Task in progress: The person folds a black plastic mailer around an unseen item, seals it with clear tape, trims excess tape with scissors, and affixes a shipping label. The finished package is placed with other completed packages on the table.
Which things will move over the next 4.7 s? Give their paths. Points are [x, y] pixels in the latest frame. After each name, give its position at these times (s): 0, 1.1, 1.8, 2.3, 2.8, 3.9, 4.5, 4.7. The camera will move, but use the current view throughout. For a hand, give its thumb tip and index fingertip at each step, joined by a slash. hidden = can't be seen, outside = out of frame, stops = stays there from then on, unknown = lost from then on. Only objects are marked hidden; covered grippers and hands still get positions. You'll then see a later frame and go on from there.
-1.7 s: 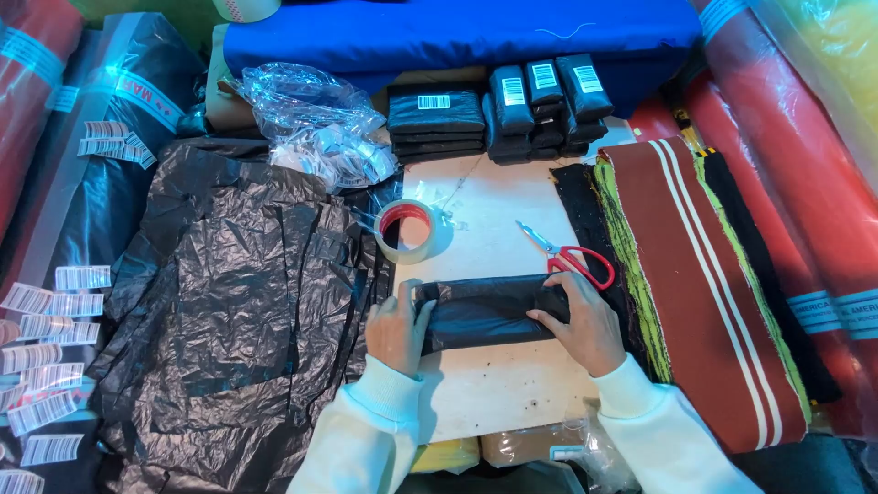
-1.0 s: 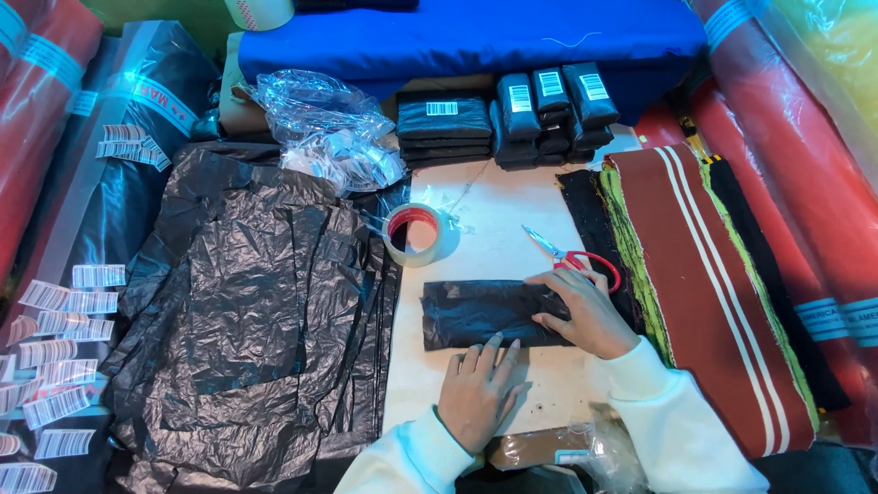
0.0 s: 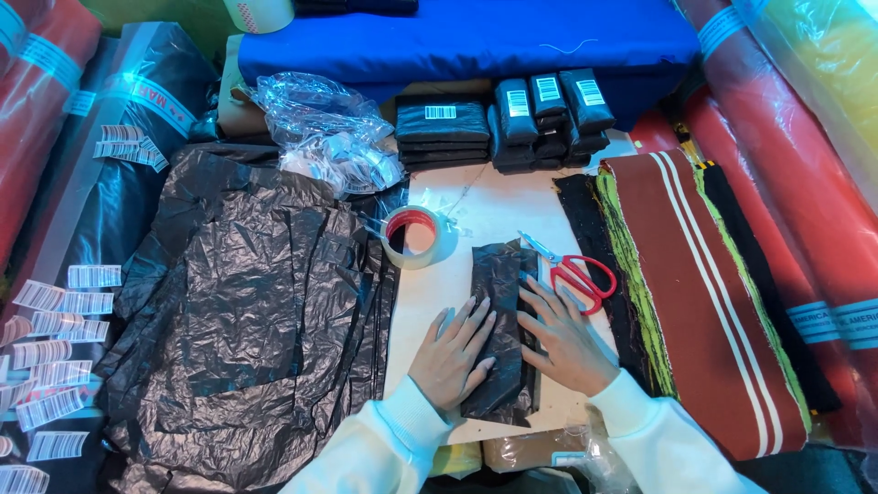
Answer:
red-handled scissors: [567, 268] [567, 268] [567, 268] [567, 268] [567, 268] [567, 268] [567, 268] [541, 262]
left hand: [493, 359]/[495, 314] [484, 341]/[500, 314] [508, 348]/[497, 289] [490, 331]/[499, 299] [500, 332]/[494, 301] [511, 368]/[495, 280] stops
right hand: [516, 347]/[510, 319] [509, 350]/[511, 290] [516, 309]/[510, 284] [506, 328]/[502, 285] [507, 338]/[503, 276] [501, 322]/[500, 281] [501, 262]/[502, 245] [556, 276]/[566, 256]

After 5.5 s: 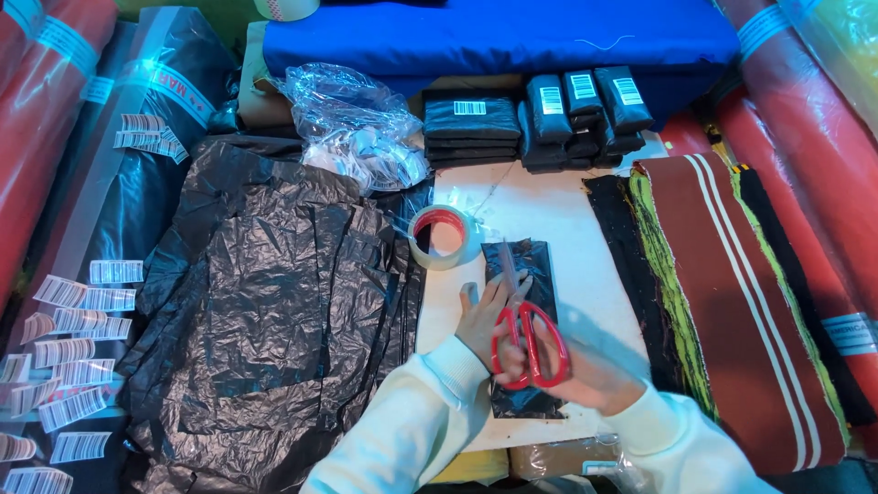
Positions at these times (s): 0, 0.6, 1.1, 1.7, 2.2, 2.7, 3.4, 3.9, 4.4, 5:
red-handled scissors: [520, 316] [511, 281] [503, 265] [502, 268] [498, 267] [509, 264] [538, 210] [519, 220] [534, 213] [534, 213]
left hand: [532, 328]/[531, 280] [530, 335]/[528, 280] [481, 356]/[479, 303] [486, 378]/[482, 316] [540, 367]/[528, 286] [548, 379]/[528, 289] [550, 377]/[533, 280] [550, 376]/[531, 281] [547, 379]/[528, 282] [543, 378]/[527, 287]
right hand: [535, 327]/[497, 338] [503, 271]/[481, 291] [491, 265]/[473, 280] [489, 267]/[471, 283] [488, 269]/[472, 278] [499, 267]/[480, 276] [543, 228]/[538, 202] [527, 235]/[516, 212] [471, 211]/[462, 212] [468, 219]/[465, 221]

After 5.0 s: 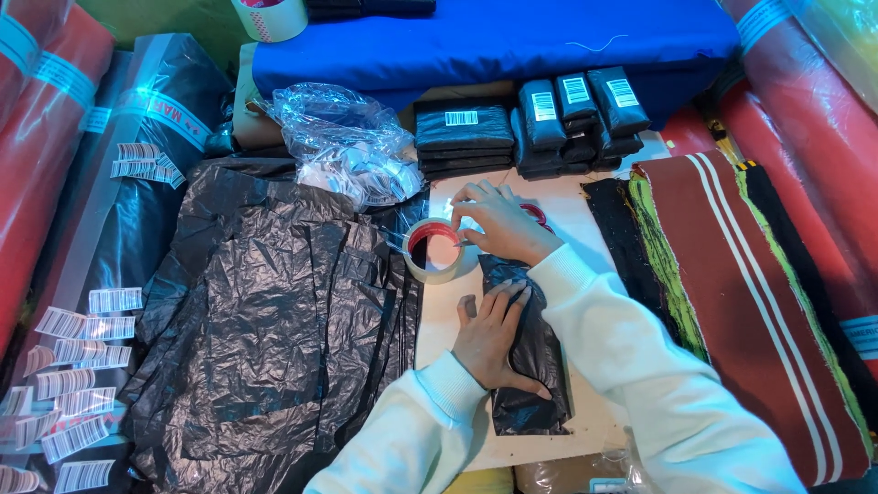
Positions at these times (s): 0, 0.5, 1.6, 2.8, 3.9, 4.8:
right hand: [463, 230]/[459, 232] [465, 231]/[463, 233] [560, 231]/[562, 221] [458, 226]/[460, 203] [454, 225]/[457, 202] [563, 281]/[565, 271]

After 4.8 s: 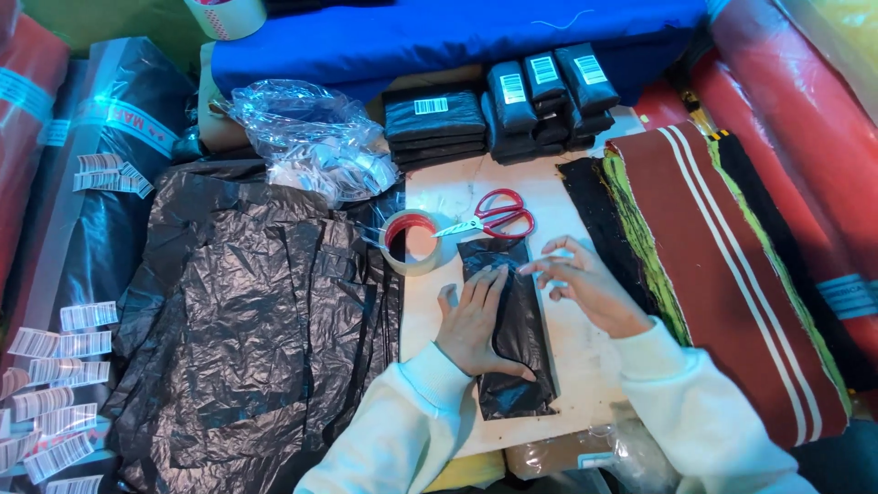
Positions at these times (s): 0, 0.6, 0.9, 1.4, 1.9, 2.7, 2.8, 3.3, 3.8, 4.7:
red-handled scissors: [487, 221] [487, 221] [487, 221] [487, 221] [487, 221] [487, 221] [487, 221] [482, 221] [521, 205] [523, 206]
left hand: [531, 375]/[504, 273] [535, 371]/[507, 277] [534, 373]/[512, 284] [533, 372]/[514, 288] [534, 369]/[507, 266] [531, 370]/[505, 266] stops
right hand: [540, 262]/[542, 252] [541, 288]/[539, 275] [540, 285]/[538, 273] [554, 281]/[534, 281] [525, 307]/[510, 277] [529, 328]/[513, 290] [530, 312]/[514, 290] [482, 235]/[467, 220] [472, 219]/[459, 220] [448, 231]/[447, 230]

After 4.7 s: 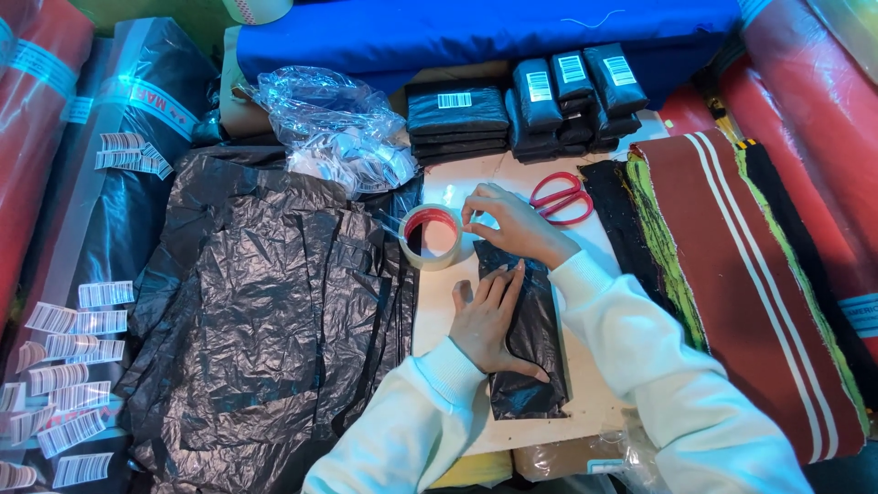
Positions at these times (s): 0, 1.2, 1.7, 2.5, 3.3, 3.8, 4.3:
right hand: [467, 229]/[467, 228] [471, 236]/[479, 242] [476, 241]/[483, 248] [540, 315]/[542, 311] [552, 343]/[513, 297] [545, 344]/[518, 310] [543, 345]/[530, 315]

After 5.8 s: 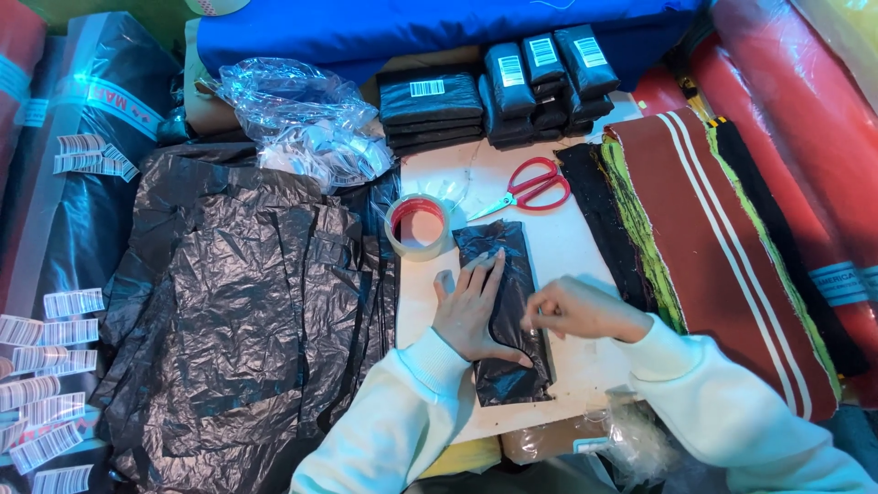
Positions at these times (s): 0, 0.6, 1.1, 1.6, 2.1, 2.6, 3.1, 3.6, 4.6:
black plastic-wrapped package: [503, 313] [509, 306] [512, 300] [513, 308] [514, 318] [511, 333] [498, 322] [496, 328] [474, 297]
left hand: [522, 358]/[502, 254] [539, 360]/[514, 247] [467, 260]/[452, 240] [490, 276]/[489, 247] [486, 270]/[476, 223] [477, 264]/[460, 231] [502, 294]/[495, 268] [528, 373]/[534, 289] [472, 341]/[445, 292]
right hand: [533, 317]/[529, 332] [511, 256]/[510, 245] [526, 256]/[518, 226] [526, 251]/[519, 242] [515, 249]/[516, 254] [515, 257]/[508, 252] [512, 257]/[523, 242] [510, 256]/[512, 244] [524, 265]/[520, 238]

